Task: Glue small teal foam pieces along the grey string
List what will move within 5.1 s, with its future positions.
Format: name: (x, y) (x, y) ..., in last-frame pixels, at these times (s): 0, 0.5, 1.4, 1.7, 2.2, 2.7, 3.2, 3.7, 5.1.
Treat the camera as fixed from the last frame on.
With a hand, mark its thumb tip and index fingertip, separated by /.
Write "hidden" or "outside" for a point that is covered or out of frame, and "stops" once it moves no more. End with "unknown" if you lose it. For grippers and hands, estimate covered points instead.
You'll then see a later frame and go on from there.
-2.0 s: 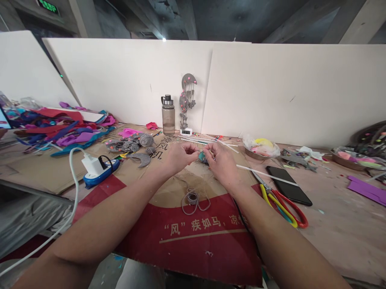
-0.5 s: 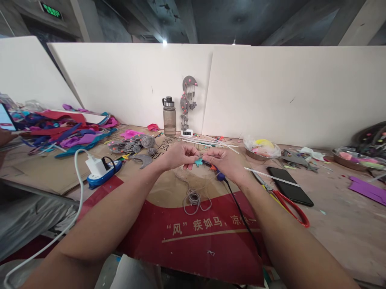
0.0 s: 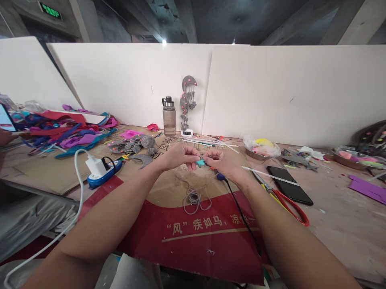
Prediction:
right hand: (201, 159)/(203, 162) (200, 160)/(204, 163) (203, 163)/(203, 165) (202, 158)/(201, 161) (203, 159)/(203, 160) (200, 158)/(202, 163) (202, 159)/(208, 162) (206, 153)/(208, 158) (207, 153)/(207, 155)

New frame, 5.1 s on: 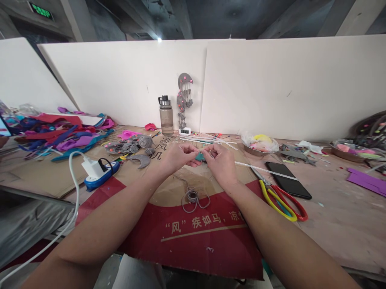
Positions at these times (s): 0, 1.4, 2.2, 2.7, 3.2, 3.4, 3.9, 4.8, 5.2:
small teal foam piece: (200, 157) (198, 153) (198, 155) (198, 154) (198, 153) (194, 146) (180, 134) (155, 119) (165, 122)
left hand: (202, 154)/(199, 156) (200, 150)/(198, 152) (196, 153)/(196, 155) (198, 151)/(197, 154) (197, 151)/(197, 152) (192, 145)/(191, 147) (178, 132)/(177, 134) (154, 118)/(154, 125) (161, 122)/(162, 123)
right hand: (204, 151)/(204, 153) (200, 150)/(202, 152) (198, 153)/(199, 154) (200, 152)/(202, 155) (200, 152)/(201, 151) (199, 154)/(200, 152) (188, 172)/(178, 176) (220, 156)/(221, 157) (201, 152)/(203, 146)

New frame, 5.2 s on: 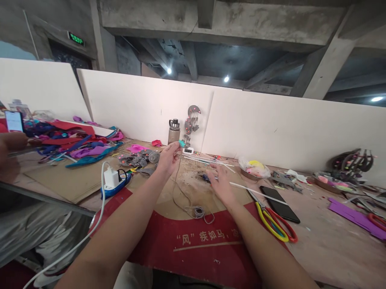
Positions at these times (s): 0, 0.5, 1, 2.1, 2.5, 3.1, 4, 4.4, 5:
small teal foam piece: (182, 144) (189, 149) (177, 143) (193, 160) (194, 164) stops
blue hot glue gun: (206, 177) (206, 177) (215, 182) (213, 163) (211, 166) stops
left hand: (180, 144)/(179, 144) (188, 148)/(186, 150) (177, 143)/(174, 146) (192, 158)/(190, 162) (194, 161)/(192, 165) stops
right hand: (209, 171)/(209, 166) (192, 188)/(183, 187) (217, 179)/(221, 185) (210, 173)/(211, 166) (208, 175)/(209, 170) stops

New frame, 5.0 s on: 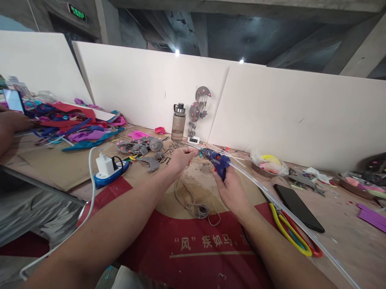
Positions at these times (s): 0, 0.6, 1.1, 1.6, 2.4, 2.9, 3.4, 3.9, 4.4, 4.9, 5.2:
small teal foam piece: (200, 153) (200, 153) (200, 153) (200, 153) (199, 150) (207, 156) (209, 158) (210, 160) (213, 161) (214, 162) (214, 164)
blue hot glue gun: (218, 160) (218, 160) (218, 160) (218, 160) (231, 159) (223, 176) (234, 176) (234, 176) hidden hidden hidden
left hand: (201, 151)/(198, 154) (201, 151)/(198, 154) (200, 151)/(198, 154) (200, 151)/(198, 154) (197, 149)/(195, 151) (203, 154)/(204, 155) (208, 157)/(208, 157) (208, 158)/(209, 159) (211, 159)/(211, 161) (213, 160)/(211, 164) (213, 161)/(212, 165)
right hand: (215, 170)/(216, 162) (215, 170)/(216, 162) (215, 170)/(216, 163) (215, 170)/(216, 163) (227, 168)/(226, 169) (225, 173)/(229, 178) (205, 170)/(210, 164) (211, 166)/(215, 164) (215, 164)/(215, 166) stops

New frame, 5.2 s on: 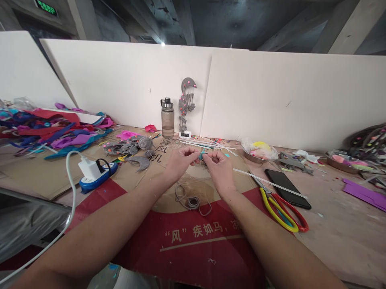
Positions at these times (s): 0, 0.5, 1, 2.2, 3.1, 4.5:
small teal foam piece: (201, 156) (201, 157) (203, 157) (203, 158) (172, 137) (184, 145)
left hand: (200, 153)/(200, 157) (200, 154)/(200, 158) (203, 155)/(200, 159) (204, 154)/(200, 158) (172, 136)/(168, 138) (185, 142)/(181, 146)
right hand: (204, 154)/(206, 158) (204, 155)/(209, 154) (204, 154)/(205, 158) (205, 154)/(205, 158) (202, 160)/(202, 167) (204, 161)/(204, 154)

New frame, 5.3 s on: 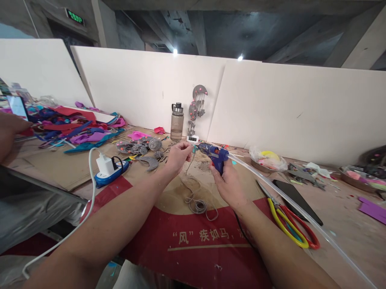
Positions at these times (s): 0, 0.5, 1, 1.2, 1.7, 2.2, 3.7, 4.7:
small teal foam piece: (195, 148) (195, 148) (195, 148) (195, 148) (196, 150) (203, 155) (209, 166) (214, 164)
blue hot glue gun: (217, 155) (215, 156) (216, 155) (215, 156) (226, 156) (215, 172) stops
left hand: (195, 147)/(192, 150) (195, 147)/(192, 150) (195, 147)/(191, 150) (195, 146)/(191, 150) (196, 148)/(192, 151) (202, 154)/(200, 156) (207, 164)/(206, 166) (199, 159)/(195, 163)
right hand: (212, 165)/(213, 157) (212, 166)/(213, 158) (213, 165)/(213, 157) (212, 166)/(213, 158) (218, 163)/(221, 161) (216, 163)/(220, 166) (212, 162)/(211, 163) (218, 160)/(220, 167)

